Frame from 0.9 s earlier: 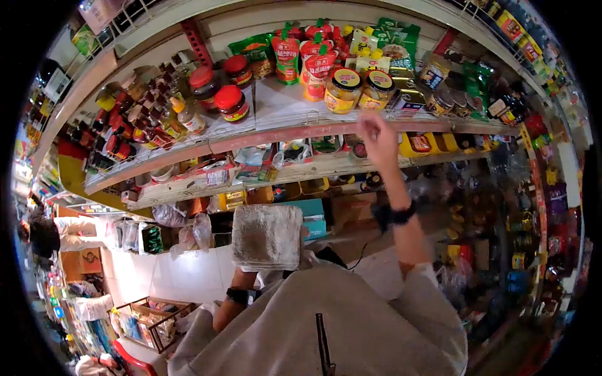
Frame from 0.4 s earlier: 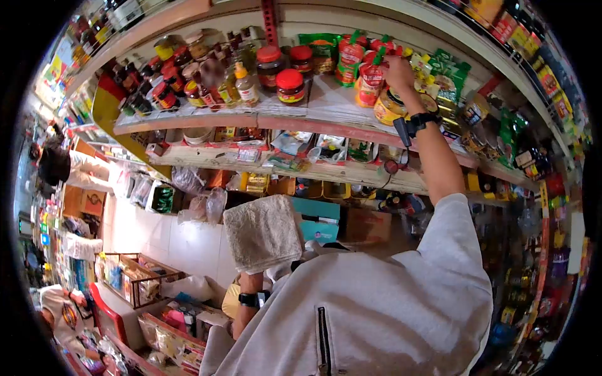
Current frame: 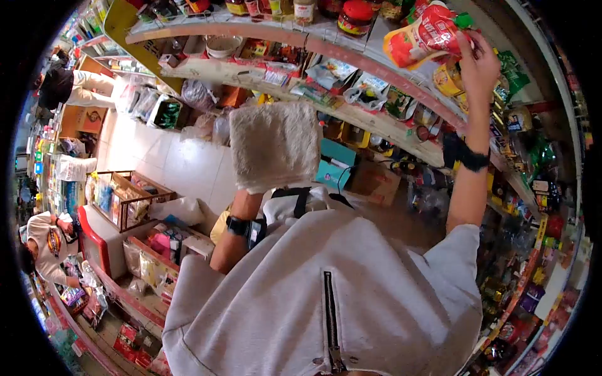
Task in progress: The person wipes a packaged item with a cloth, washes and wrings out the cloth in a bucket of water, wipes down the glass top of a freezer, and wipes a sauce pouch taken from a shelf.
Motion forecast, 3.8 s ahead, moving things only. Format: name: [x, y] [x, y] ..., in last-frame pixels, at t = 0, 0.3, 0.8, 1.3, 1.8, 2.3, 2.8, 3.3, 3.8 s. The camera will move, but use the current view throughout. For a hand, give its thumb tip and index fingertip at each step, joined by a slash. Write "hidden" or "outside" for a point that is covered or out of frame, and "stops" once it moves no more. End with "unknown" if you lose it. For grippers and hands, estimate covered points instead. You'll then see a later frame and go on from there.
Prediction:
red ketchup pouch with green cap: [423, 39] [337, 130] [336, 135] [335, 139] [347, 135] [337, 148] [360, 170] [418, 110] [411, 35]
grey-white cleaning cloth: hidden hidden hidden hidden [307, 146] [284, 137] [299, 141] [300, 161] [289, 158]
right hand: [457, 34]/[462, 32] [360, 96]/[363, 94] [378, 120]/[371, 111] [332, 169]/[354, 150] [333, 169]/[356, 148] [341, 179]/[359, 158] [363, 202]/[360, 160] [394, 116]/[417, 104] [395, 38]/[418, 38]

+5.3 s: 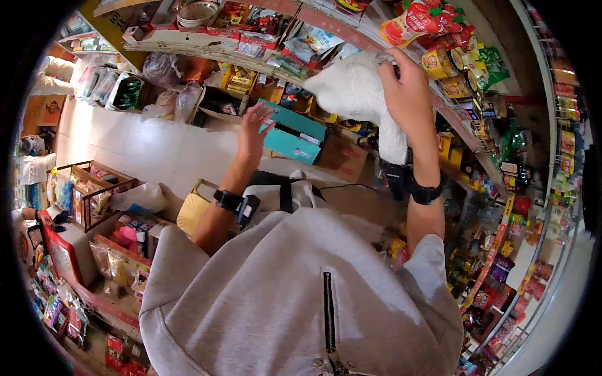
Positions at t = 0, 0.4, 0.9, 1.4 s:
grey-white cleaning cloth: [359, 92] [309, 103] [302, 114] [302, 86]
left hand: [248, 109]/[262, 102] [294, 93]/[324, 88] [260, 95]/[299, 88] [258, 91]/[292, 82]
right hand: [382, 64]/[383, 57] [255, 121]/[264, 110] [328, 71]/[331, 59] [287, 130]/[302, 104]

